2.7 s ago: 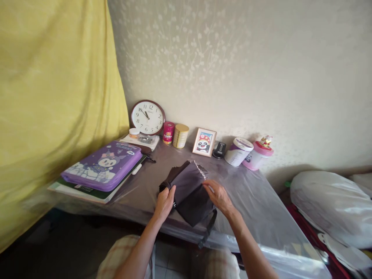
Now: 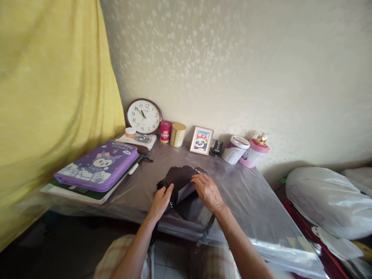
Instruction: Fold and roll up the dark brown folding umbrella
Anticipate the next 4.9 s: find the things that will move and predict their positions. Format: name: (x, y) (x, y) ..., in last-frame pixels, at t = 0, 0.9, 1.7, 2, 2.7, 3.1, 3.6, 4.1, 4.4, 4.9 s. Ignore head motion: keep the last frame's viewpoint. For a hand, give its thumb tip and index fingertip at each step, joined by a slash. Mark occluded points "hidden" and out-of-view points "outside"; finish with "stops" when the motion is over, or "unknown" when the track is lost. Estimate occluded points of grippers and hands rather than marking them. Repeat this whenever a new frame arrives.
dark brown folding umbrella: (184, 189) (182, 186) (183, 185) (183, 185) (181, 177) (181, 177) (193, 179) (191, 183) (195, 178) (206, 178)
left hand: (173, 184)/(175, 192) (174, 187)/(172, 197) (172, 186)/(167, 198) (171, 184)/(169, 196) (168, 183)/(171, 191) (172, 188)/(176, 191) (177, 191)/(186, 205) (192, 210)/(195, 208) (194, 204)/(192, 203) (202, 199)/(198, 199)
right hand: (194, 183)/(190, 183) (195, 175)/(192, 173) (210, 191)/(210, 189) (209, 195)/(210, 189) (193, 179)/(192, 175) (193, 167)/(192, 164) (204, 168)/(202, 166) (200, 172)/(196, 171) (201, 168)/(198, 166) (214, 165)/(211, 164)

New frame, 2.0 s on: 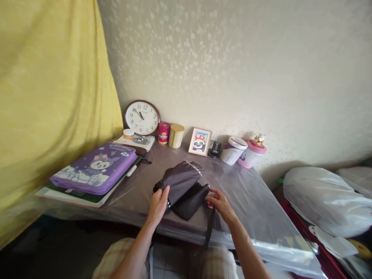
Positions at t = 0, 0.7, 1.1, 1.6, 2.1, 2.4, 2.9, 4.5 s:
dark brown folding umbrella: (181, 186) (180, 179) (180, 178) (192, 180) (190, 185) (193, 179) (205, 179) (207, 182)
left hand: (169, 186)/(168, 198) (167, 185)/(170, 192) (171, 190)/(174, 193) (176, 192)/(185, 206) (191, 211)/(194, 210) (193, 205)/(191, 204) (201, 200)/(197, 200) (203, 203)/(201, 200)
right hand: (208, 196)/(209, 190) (192, 180)/(191, 176) (191, 169)/(191, 166) (203, 169)/(201, 167) (199, 173)/(195, 172) (200, 169)/(197, 167) (212, 166)/(209, 165) (215, 168)/(211, 166)

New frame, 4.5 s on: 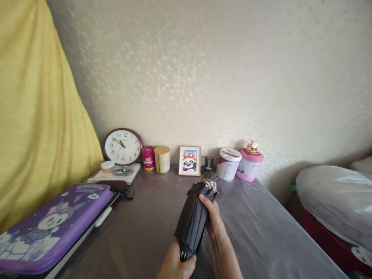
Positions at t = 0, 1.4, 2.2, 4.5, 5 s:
dark brown folding umbrella: (195, 218) (199, 222) (194, 223) (183, 234) (167, 229)
left hand: (193, 253)/(191, 248) (190, 262)/(185, 239) (197, 254)/(177, 214) (180, 252)/(187, 253) (171, 232)/(173, 217)
right hand: (201, 196)/(199, 192) (206, 191)/(203, 192) (199, 193)/(197, 197) (188, 208)/(188, 207) (191, 207)/(193, 216)

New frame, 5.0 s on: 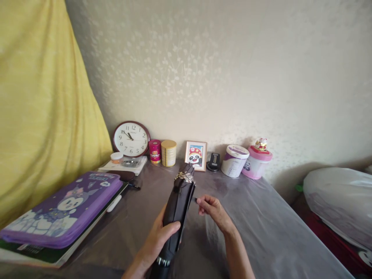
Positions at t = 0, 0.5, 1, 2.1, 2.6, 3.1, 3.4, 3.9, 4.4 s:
dark brown folding umbrella: (176, 218) (181, 212) (180, 216) (174, 219) (182, 219) (183, 217) (184, 217) (185, 218) (197, 220)
left hand: (180, 221)/(181, 207) (182, 222)/(174, 195) (182, 225)/(177, 196) (180, 216)/(174, 198) (183, 225)/(180, 198) (181, 232)/(178, 202) (181, 233)/(179, 202) (185, 230)/(182, 202) (192, 242)/(193, 211)
right hand: (199, 200)/(201, 208) (196, 196)/(200, 204) (190, 198)/(194, 200) (210, 193)/(207, 194) (197, 198)/(194, 200) (190, 202)/(187, 202) (189, 201)/(187, 200) (197, 192)/(206, 183) (199, 192)/(204, 189)

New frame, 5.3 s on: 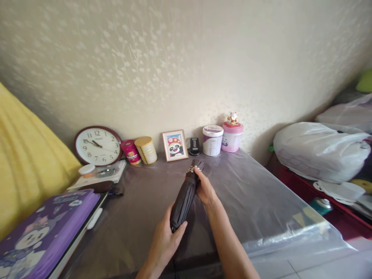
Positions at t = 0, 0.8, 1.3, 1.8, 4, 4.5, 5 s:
dark brown folding umbrella: (184, 201) (180, 200) (172, 195) (174, 195) (177, 201) (184, 198) (190, 198)
right hand: (196, 167)/(189, 172) (192, 169)/(187, 170) (177, 179)/(185, 166) (180, 176)/(185, 167) (188, 170)/(183, 171) (197, 168)/(192, 169) (204, 172)/(199, 167)

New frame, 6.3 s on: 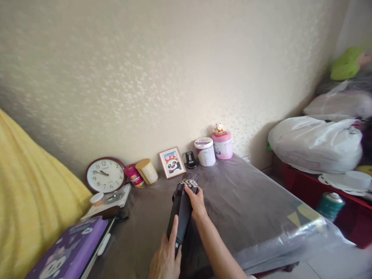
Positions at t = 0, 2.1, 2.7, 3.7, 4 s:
dark brown folding umbrella: (181, 215) (193, 234) (185, 221) (188, 233) (189, 220)
left hand: (175, 242)/(175, 217) (168, 260)/(168, 249) (154, 247)/(148, 259) (142, 235)/(155, 216) (147, 232)/(154, 222)
right hand: (186, 185)/(192, 184) (197, 182)/(198, 181) (213, 175)/(212, 176) (216, 177)/(217, 175) (218, 177)/(220, 175)

